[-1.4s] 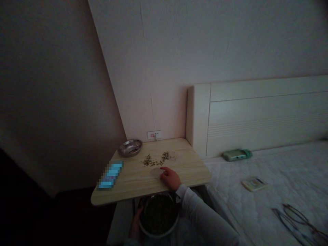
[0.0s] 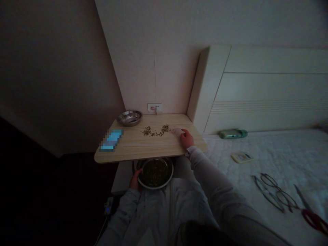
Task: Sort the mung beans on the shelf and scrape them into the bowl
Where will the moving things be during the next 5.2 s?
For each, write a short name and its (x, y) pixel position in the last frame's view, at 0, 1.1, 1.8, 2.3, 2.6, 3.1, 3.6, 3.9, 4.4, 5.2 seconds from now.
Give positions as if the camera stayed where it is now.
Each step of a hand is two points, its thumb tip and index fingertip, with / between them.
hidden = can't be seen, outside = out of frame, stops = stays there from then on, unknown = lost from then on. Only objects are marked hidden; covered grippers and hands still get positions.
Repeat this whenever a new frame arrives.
translucent plastic scraper: (177, 132) (170, 129) (168, 131) (164, 133) (162, 134) (160, 136) (158, 140) (157, 141) (156, 143) (170, 139)
right hand: (183, 135)/(181, 130) (168, 135)/(165, 132) (167, 136)/(164, 134) (166, 137)/(164, 136) (166, 139)/(163, 137) (165, 141)/(163, 140) (163, 145)/(161, 143) (163, 146)/(160, 144) (161, 148)/(160, 146) (176, 141)/(174, 140)

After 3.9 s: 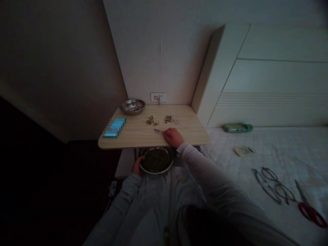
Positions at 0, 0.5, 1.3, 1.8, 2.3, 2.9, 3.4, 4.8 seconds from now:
translucent plastic scraper: (159, 131) (158, 133) (172, 129) (170, 132) (169, 135) (167, 135) (163, 139) (162, 129)
right hand: (165, 136)/(162, 134) (163, 138)/(161, 136) (178, 131)/(177, 130) (177, 134)/(175, 134) (176, 135)/(174, 135) (173, 136)/(171, 135) (170, 139)/(168, 138) (169, 130)/(166, 129)

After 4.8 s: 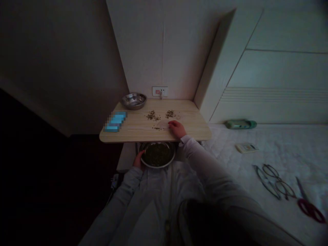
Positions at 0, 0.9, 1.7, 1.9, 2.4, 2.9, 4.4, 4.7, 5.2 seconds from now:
translucent plastic scraper: (163, 124) (162, 127) (161, 130) (161, 129) (159, 133) (164, 126) (162, 128) stops
right hand: (170, 125)/(168, 124) (168, 127)/(166, 127) (167, 129)/(165, 129) (167, 129)/(165, 129) (166, 131)/(163, 132) (170, 126)/(168, 126) (169, 128)/(166, 128) stops

